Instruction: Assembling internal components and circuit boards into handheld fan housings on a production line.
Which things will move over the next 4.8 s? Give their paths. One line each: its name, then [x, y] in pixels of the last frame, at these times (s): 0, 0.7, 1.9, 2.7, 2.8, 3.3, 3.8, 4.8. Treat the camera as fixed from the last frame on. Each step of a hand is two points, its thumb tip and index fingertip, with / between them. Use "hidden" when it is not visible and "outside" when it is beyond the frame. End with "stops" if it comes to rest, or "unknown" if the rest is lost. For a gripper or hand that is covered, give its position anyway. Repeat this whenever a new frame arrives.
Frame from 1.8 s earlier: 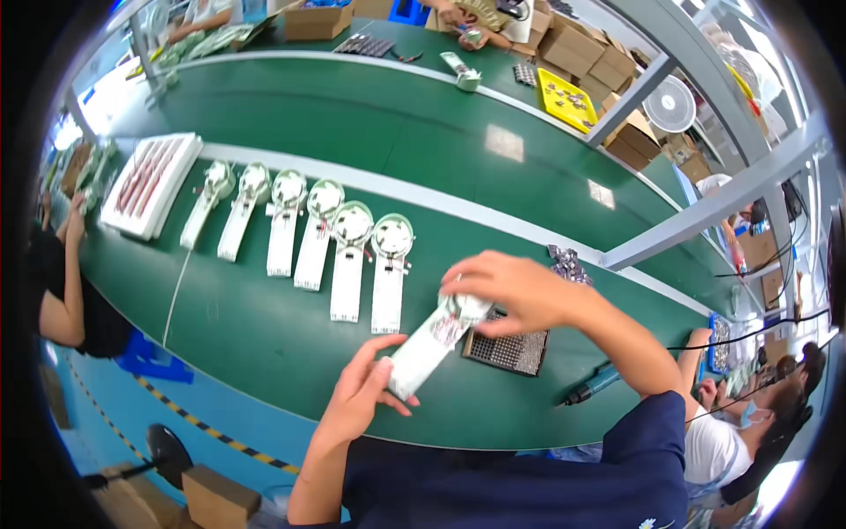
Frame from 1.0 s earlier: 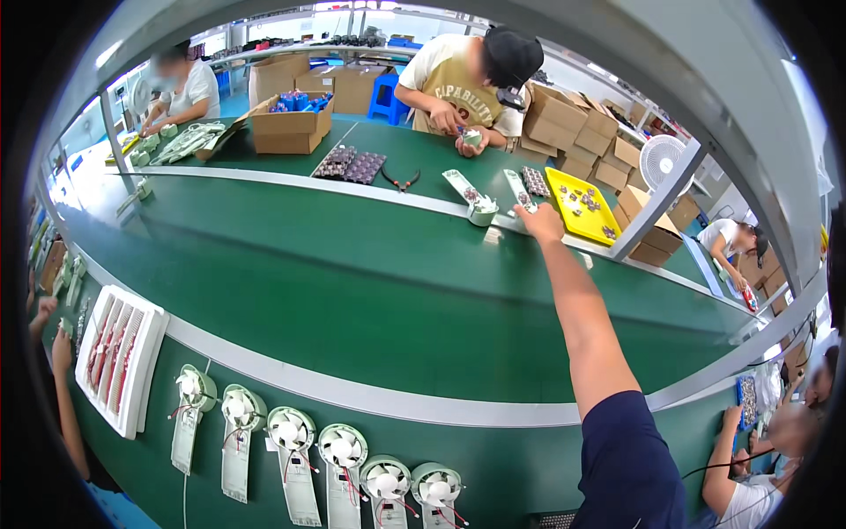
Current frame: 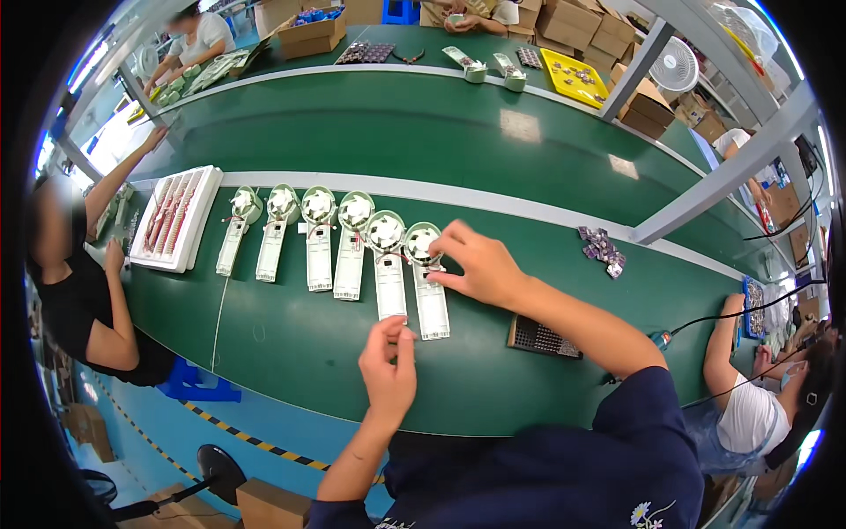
pale green fan housing: [427, 278] [466, 351] [471, 351] stops
small purple circuit board: hidden hidden [511, 347] [471, 152] [466, 130] [472, 109] [456, 106] [507, 195]
left hand: [405, 331]/[404, 321] [455, 348]/[457, 333] [465, 340]/[469, 332] [469, 162]/[468, 149] [467, 135]/[468, 128] [461, 105]/[462, 104] [449, 108]/[456, 107] [525, 180]/[523, 185]
right hand: [434, 275]/[435, 249] [462, 349]/[458, 338] [513, 353]/[499, 328] [481, 149]/[473, 152] [478, 129]/[470, 131] [476, 109]/[473, 107] [463, 104]/[460, 97] [596, 233]/[593, 218]

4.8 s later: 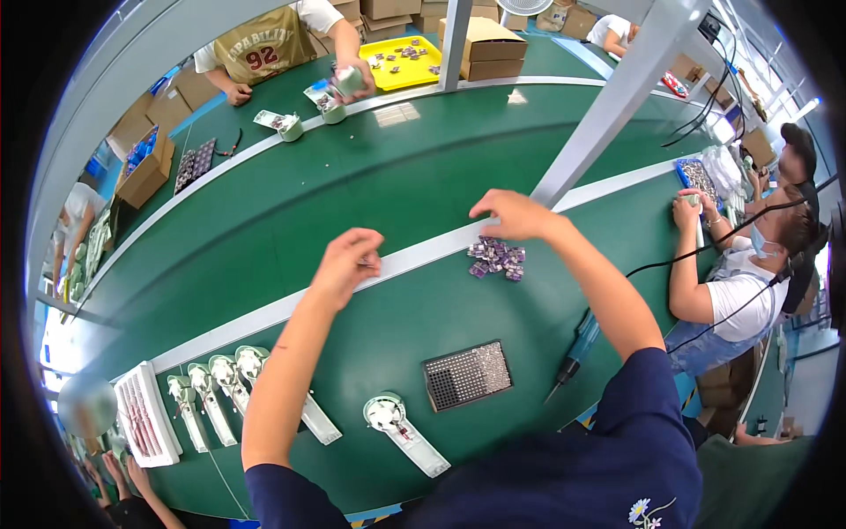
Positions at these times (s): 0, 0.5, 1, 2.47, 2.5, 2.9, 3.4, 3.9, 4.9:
small purple circuit board: [366, 262] [375, 264] [249, 248] [242, 245] [250, 237] [387, 269] [349, 368] [364, 451] [434, 426]
pile of purple circuit boards: [497, 259] [497, 259] [497, 259] [497, 259] [497, 259] [497, 259] [486, 259] [475, 310] [479, 295]
left hand: [375, 236]/[378, 240] [397, 252]/[402, 254] [240, 248]/[251, 257] [239, 229]/[255, 235] [242, 226]/[259, 232] [394, 248]/[400, 260] [361, 371]/[368, 357] [364, 449]/[358, 435] [406, 430]/[404, 418]
right hand: [482, 236]/[473, 218] [433, 238]/[436, 228] [250, 238]/[254, 246] [288, 175]/[284, 153] [298, 164]/[297, 140] [402, 267]/[394, 243] [475, 264]/[483, 223] [465, 322]/[465, 280] [446, 436]/[432, 419]

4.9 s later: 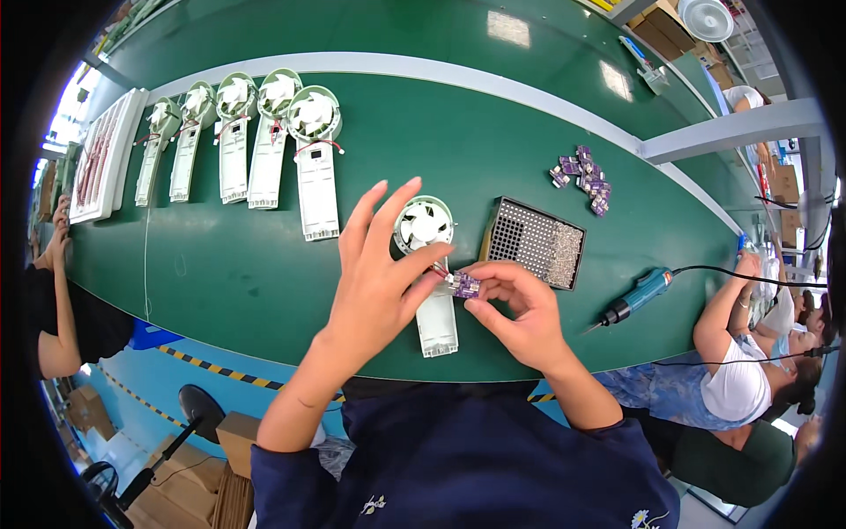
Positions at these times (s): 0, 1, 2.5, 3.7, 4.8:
small purple circuit board: [464, 284] [466, 286] [441, 276] stops
left hand: [427, 272]/[439, 252] [417, 260]/[426, 248] [411, 274]/[437, 243] [422, 292]/[389, 242] [422, 274]/[382, 228]
right hand: [469, 307]/[468, 274] [463, 300]/[466, 280] [454, 288]/[445, 263] [448, 290]/[439, 262] [440, 289]/[433, 264]

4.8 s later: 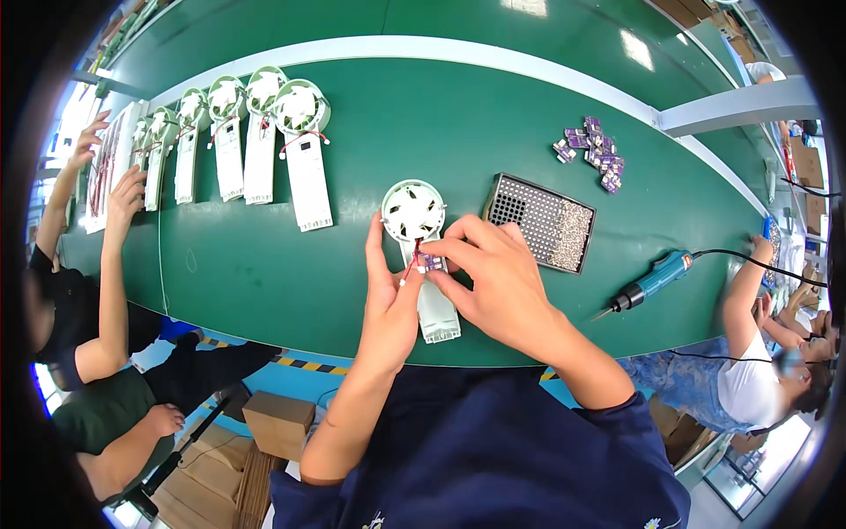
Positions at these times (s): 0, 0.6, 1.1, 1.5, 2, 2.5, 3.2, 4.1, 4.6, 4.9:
teal electric screwdriver: [649, 282] [652, 278] [718, 238] [678, 215] [659, 213] [662, 320] [557, 322] [680, 256] [624, 281] [624, 281]
left hand: [420, 261]/[380, 215] [419, 259]/[381, 220] [417, 263]/[382, 224] [417, 265]/[381, 228] [420, 264]/[386, 227] [427, 259]/[393, 221] [429, 256]/[393, 212] [433, 260]/[394, 213] [441, 265]/[401, 217] [441, 267]/[402, 217]
right hand: [438, 276]/[428, 251] [642, 270]/[679, 274] [761, 319]/[753, 179] [702, 293]/[713, 152] [647, 287]/[680, 141] [672, 437]/[749, 254] [546, 415]/[560, 201] [686, 240]/[682, 234] [550, 282]/[557, 248] [453, 265]/[446, 253]

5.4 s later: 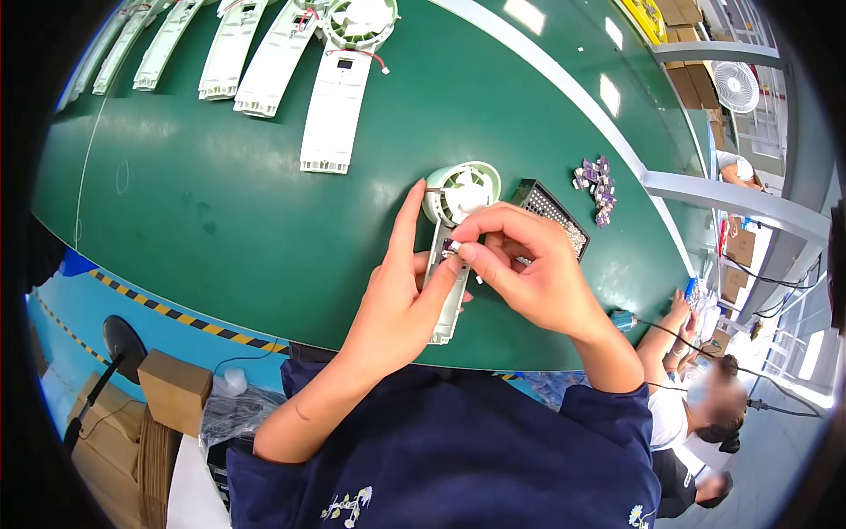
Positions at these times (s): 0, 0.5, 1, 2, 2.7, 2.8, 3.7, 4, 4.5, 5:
pale green fan housing: [452, 249] [455, 248] [457, 238] [478, 226] [468, 244] [465, 242] [462, 246] [463, 245] [463, 245] [467, 238]
small purple circuit board: [451, 249] [456, 248] hidden hidden [470, 246] [467, 244] [463, 246] [466, 247] stops
left hand: [452, 258]/[415, 194] [444, 259]/[416, 194] [451, 255]/[419, 191] [465, 255]/[436, 187] [456, 263]/[433, 194] [454, 261]/[430, 196] [450, 261]/[428, 195] [451, 263]/[429, 198] [453, 261]/[437, 194] [455, 263]/[437, 191]
right hand: [470, 256]/[457, 236] [482, 256]/[462, 220] [478, 263]/[452, 246] [495, 256]/[470, 247] [517, 295]/[515, 238] [507, 274]/[505, 243] [505, 243]/[499, 224] [509, 248]/[504, 238] [494, 252]/[497, 246] [492, 247]/[492, 238]

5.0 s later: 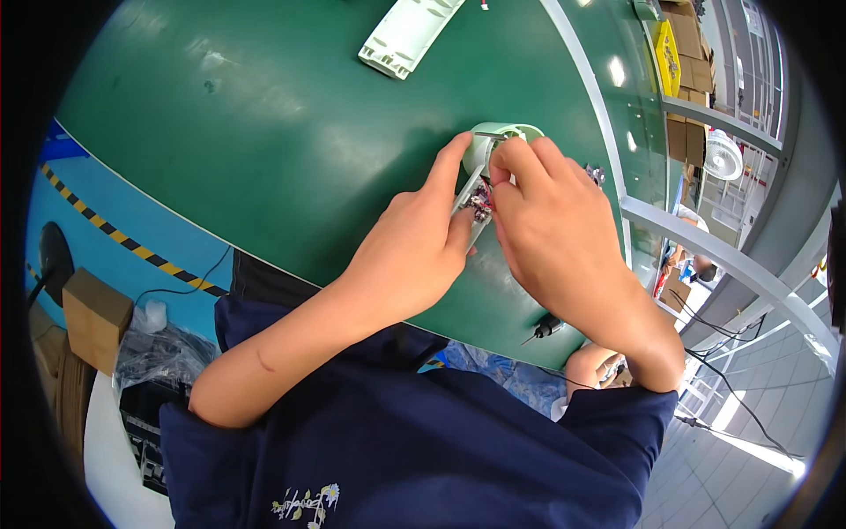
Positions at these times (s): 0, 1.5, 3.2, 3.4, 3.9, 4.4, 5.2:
pale green fan housing: [481, 194] [652, 58] [668, 35] [668, 35] [668, 35] hidden hidden
pale green fan housing: [412, 26] [412, 26] [441, 61] [460, 95] [437, 139] [453, 154] [469, 170]
small purple circuit board: hidden hidden hidden hidden [595, 181] [571, 182] [512, 217]
left hand: [462, 216]/[460, 143] [310, 191]/[321, 176] [358, 81]/[367, 31] [420, 96]/[445, 42] [440, 141]/[462, 57] [438, 159]/[453, 59] [451, 193]/[504, 170]
right hand: [506, 210]/[511, 200] [653, 52]/[651, 69] [466, 55]/[498, 14] [482, 92]/[515, 51] [504, 148]/[550, 92] [563, 185]/[572, 171] [517, 235]/[522, 209]

